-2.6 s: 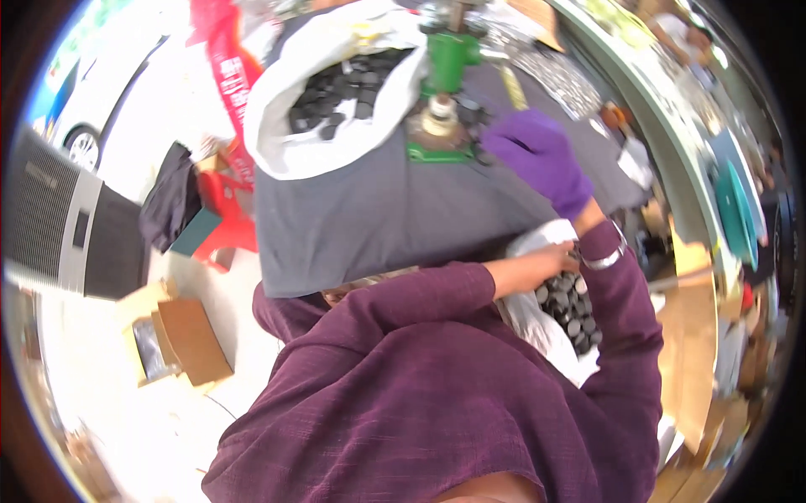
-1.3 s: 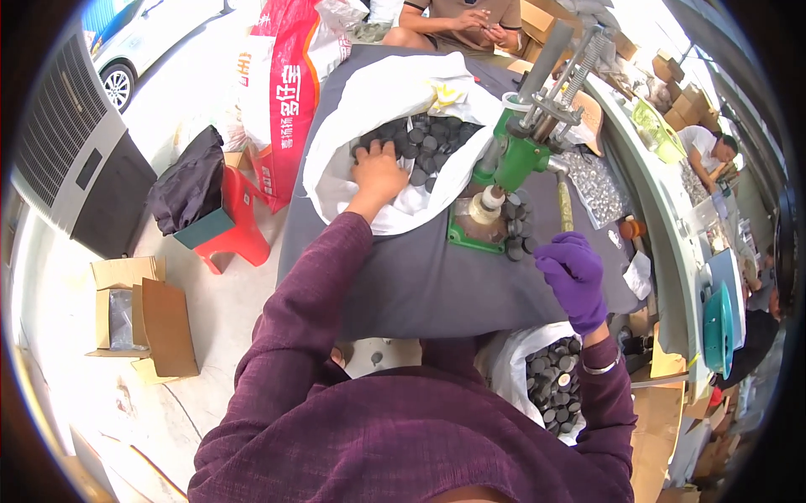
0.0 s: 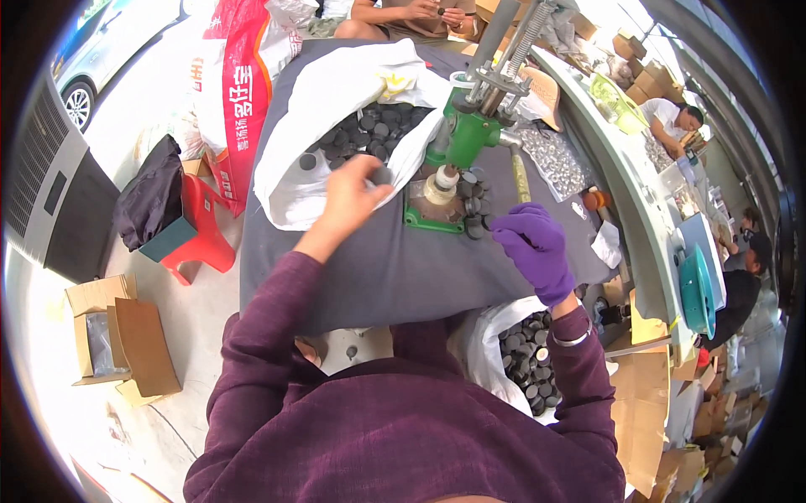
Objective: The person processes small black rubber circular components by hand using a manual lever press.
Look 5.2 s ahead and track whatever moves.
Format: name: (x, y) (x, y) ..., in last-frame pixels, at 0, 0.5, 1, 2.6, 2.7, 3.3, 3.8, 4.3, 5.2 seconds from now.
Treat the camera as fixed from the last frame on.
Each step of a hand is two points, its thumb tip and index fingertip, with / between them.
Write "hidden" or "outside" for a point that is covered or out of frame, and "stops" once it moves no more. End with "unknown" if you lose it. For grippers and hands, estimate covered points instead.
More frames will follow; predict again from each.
press lever with red knob: (521, 180) (518, 183) (516, 176) (525, 178) (528, 176) (543, 154) (523, 174) (528, 165) (545, 150)
black rubber disc: (380, 176) (427, 193) (404, 149) (412, 185) (414, 186) (432, 181) (429, 182) hidden hidden
left hand: (387, 190)/(375, 168) (435, 203)/(422, 182) (407, 161)/(408, 144) (420, 197)/(410, 181) (420, 199)/(410, 182) (441, 195)/(431, 173) (442, 197)/(428, 170) (334, 164)/(319, 157) (359, 160)/(341, 147)
right hand: (501, 234)/(498, 226) (500, 241)/(496, 232) (498, 233)/(497, 226) (509, 220)/(506, 215) (513, 217)/(509, 213) (555, 135)/(543, 153) (513, 222)/(510, 216) (533, 189)/(525, 195) (570, 102)/(551, 124)

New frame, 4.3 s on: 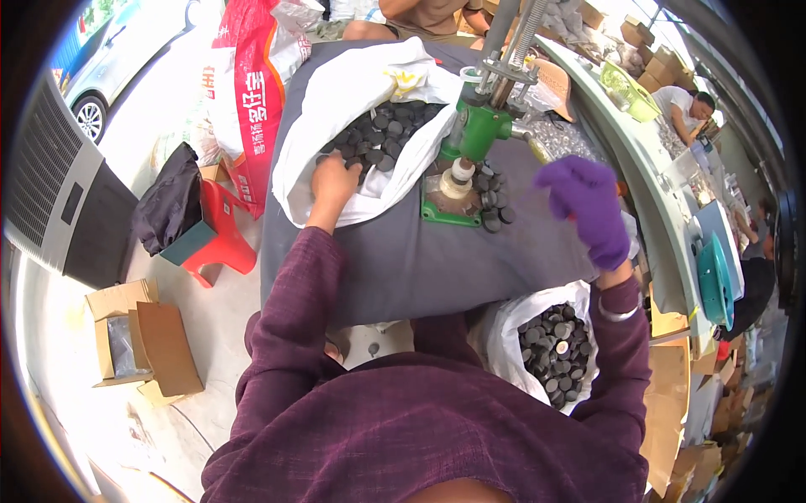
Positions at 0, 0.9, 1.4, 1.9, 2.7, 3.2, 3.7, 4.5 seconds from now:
press lever with red knob: (543, 155) (558, 139) (561, 139) (547, 148) (556, 141) (556, 142) (542, 151) (553, 141)
black rubber disc: hidden (368, 150) (454, 180) (453, 176) hidden hidden hidden hidden
black rubber disc: hidden hidden (355, 178) (355, 178) (358, 175) (449, 181) (453, 174) hidden
left hand: (354, 161)/(339, 155) (379, 156)/(360, 144) (459, 191)/(448, 174) (463, 188)/(449, 166) (356, 180)/(346, 173) (451, 195)/(442, 179) (461, 188)/(447, 170) (389, 164)/(375, 150)
right hand: (549, 178)/(542, 184) (580, 89)/(564, 113) (586, 91)/(567, 112) (569, 138)/(554, 157) (575, 97)/(564, 123) (577, 102)/(558, 118) (553, 163)/(544, 174) (578, 104)/(567, 132)

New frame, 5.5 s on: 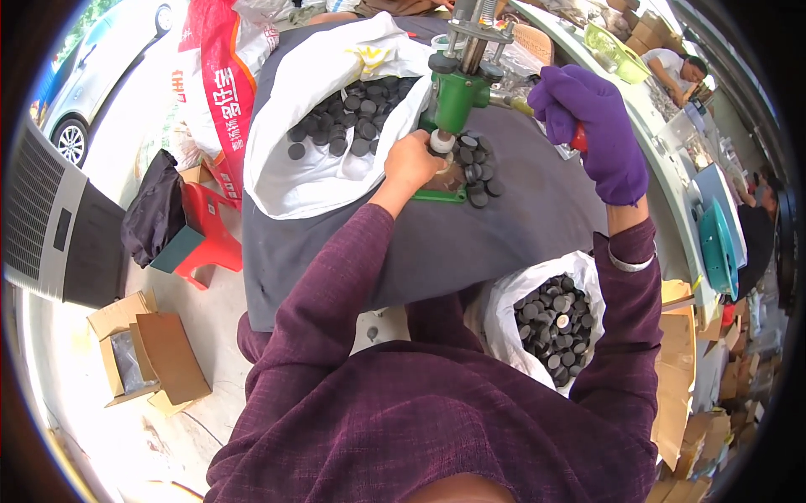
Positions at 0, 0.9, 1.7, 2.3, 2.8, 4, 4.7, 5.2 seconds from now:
press lever with red knob: (534, 111) (513, 133) (532, 102) (530, 112) (514, 124) (536, 94) (525, 123) (536, 117)
black rubber disc: hidden (354, 142) (426, 156) (435, 151) hidden hidden hidden hidden
black rubber disc: hidden hidden hidden hidden (364, 127) (428, 158) (431, 153) hidden
left hand: (443, 165)/(427, 146) (350, 149)/(349, 134) (431, 168)/(420, 155) (444, 161)/(430, 147) (358, 132)/(364, 121) (432, 169)/(419, 152) (444, 170)/(427, 150) (404, 143)/(405, 123)
right hand: (552, 77)/(539, 99) (504, 185)/(502, 189) (558, 52)/(536, 62) (547, 104)/(536, 101) (521, 164)/(515, 171) (549, 30)/(541, 65) (525, 164)/(513, 146) (529, 113)/(513, 103)

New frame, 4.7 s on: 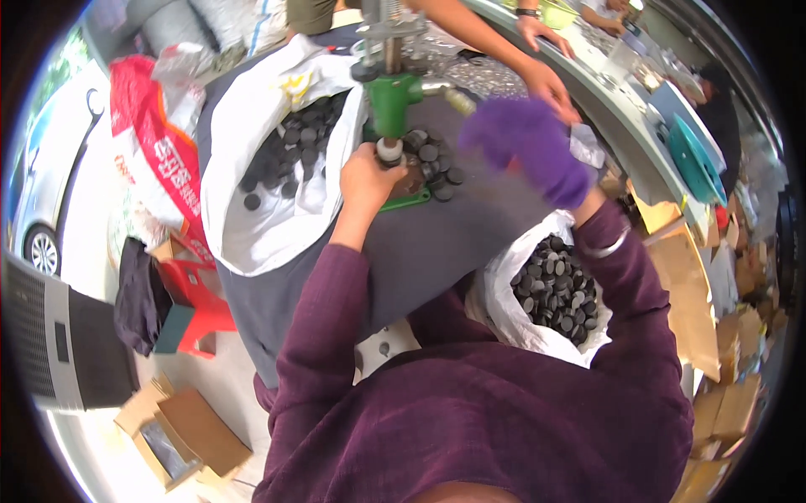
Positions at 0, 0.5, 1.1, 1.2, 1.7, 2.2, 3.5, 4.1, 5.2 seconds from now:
press lever with red knob: (469, 107) (478, 97) (476, 55) (500, 50) (471, 38) (474, 28) (457, 92) (454, 91) (462, 93)
white woven sack of black discs: (280, 157) (280, 157) (280, 157) (280, 157) (280, 157) (280, 157) (288, 145) (289, 136) (291, 145)
left hand: (403, 173)/(381, 158) (357, 158)/(352, 138) (350, 123)/(363, 133) (359, 123)/(369, 131) (383, 106)/(403, 114) (363, 149)/(367, 142) (265, 145)/(259, 141) (268, 127)/(249, 116) (303, 164)/(292, 150)
right hand: (480, 149)/(463, 134) (471, 95)/(451, 90) outside/(421, 5) outside outside outside (476, 95)/(471, 116) (490, 97)/(483, 115) (479, 83)/(472, 103)

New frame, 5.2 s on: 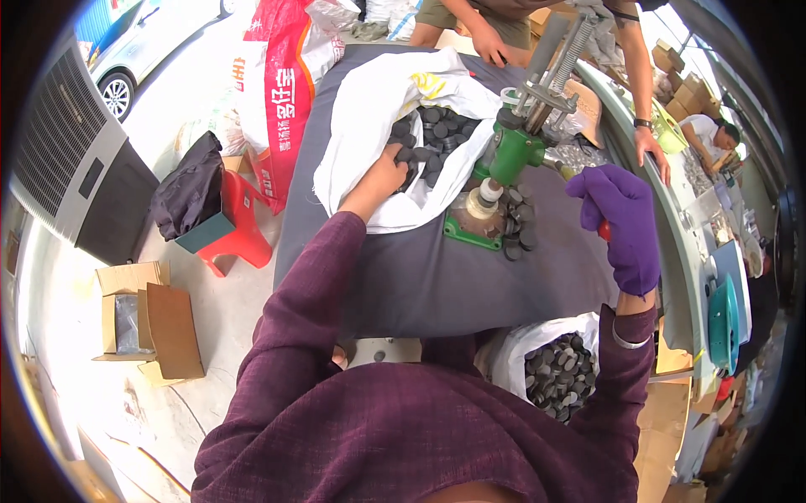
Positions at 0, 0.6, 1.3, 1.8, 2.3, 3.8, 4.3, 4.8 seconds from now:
black rubber disc: hidden hidden (349, 148) (415, 229) (440, 218) hidden hidden hidden
black rubber disc: hidden hidden hidden hidden hidden (377, 154) (382, 151) (482, 202)
left hand: (403, 163)/(399, 146) (339, 153)/(341, 131) (342, 159)/(353, 148) (410, 228)/(411, 215) (439, 235)/(438, 206) (376, 164)/(373, 153) (383, 150)/(385, 138) (471, 196)/(473, 193)
right hand: (590, 177)/(577, 190) (588, 173)/(576, 190) (588, 172)/(574, 186) (588, 165)/(575, 180) (587, 169)/(573, 188) (562, 228)/(554, 228) (603, 144)/(589, 162) (609, 145)/(589, 165)

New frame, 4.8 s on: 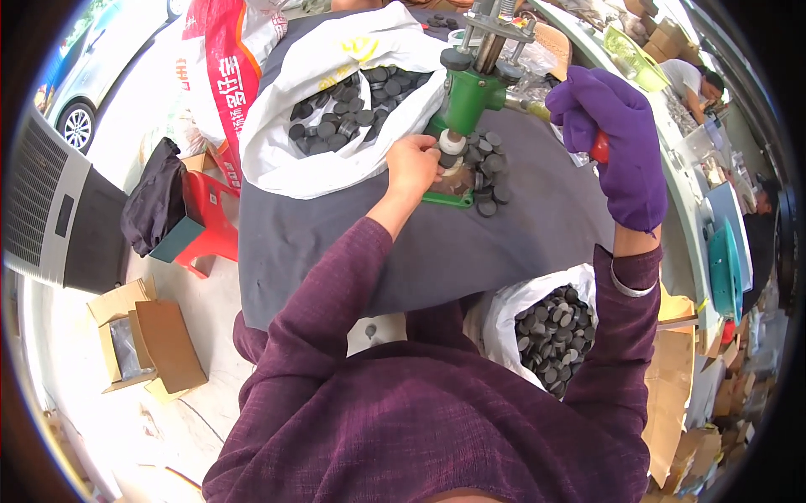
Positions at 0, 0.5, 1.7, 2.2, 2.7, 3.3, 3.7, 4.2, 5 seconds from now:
press lever with red knob: (544, 113) (541, 113) (542, 111) (552, 115) (562, 120) (546, 110) (540, 108) (551, 113) (532, 147)
black rubber disc: hidden hidden (356, 117) (359, 134) (536, 286) hidden hidden hidden hidden
black rubber disc: hidden hidden hidden hidden hidden hidden (362, 114) (426, 156) (445, 152)
left hand: (435, 152)/(437, 148) (449, 167)/(427, 120) (353, 126)/(350, 109) (348, 147)/(358, 121) (529, 292)/(540, 278) (358, 122)/(355, 104) (365, 121)/(361, 105) (431, 169)/(423, 131) (439, 159)/(432, 123)
right hand: (579, 73)/(558, 99) (579, 83)/(563, 105) (576, 81)/(562, 105) (573, 74)/(559, 104) (575, 66)/(551, 96) (580, 80)/(560, 98) (573, 81)/(557, 106) (580, 77)/(560, 98) (504, 218)/(507, 212)

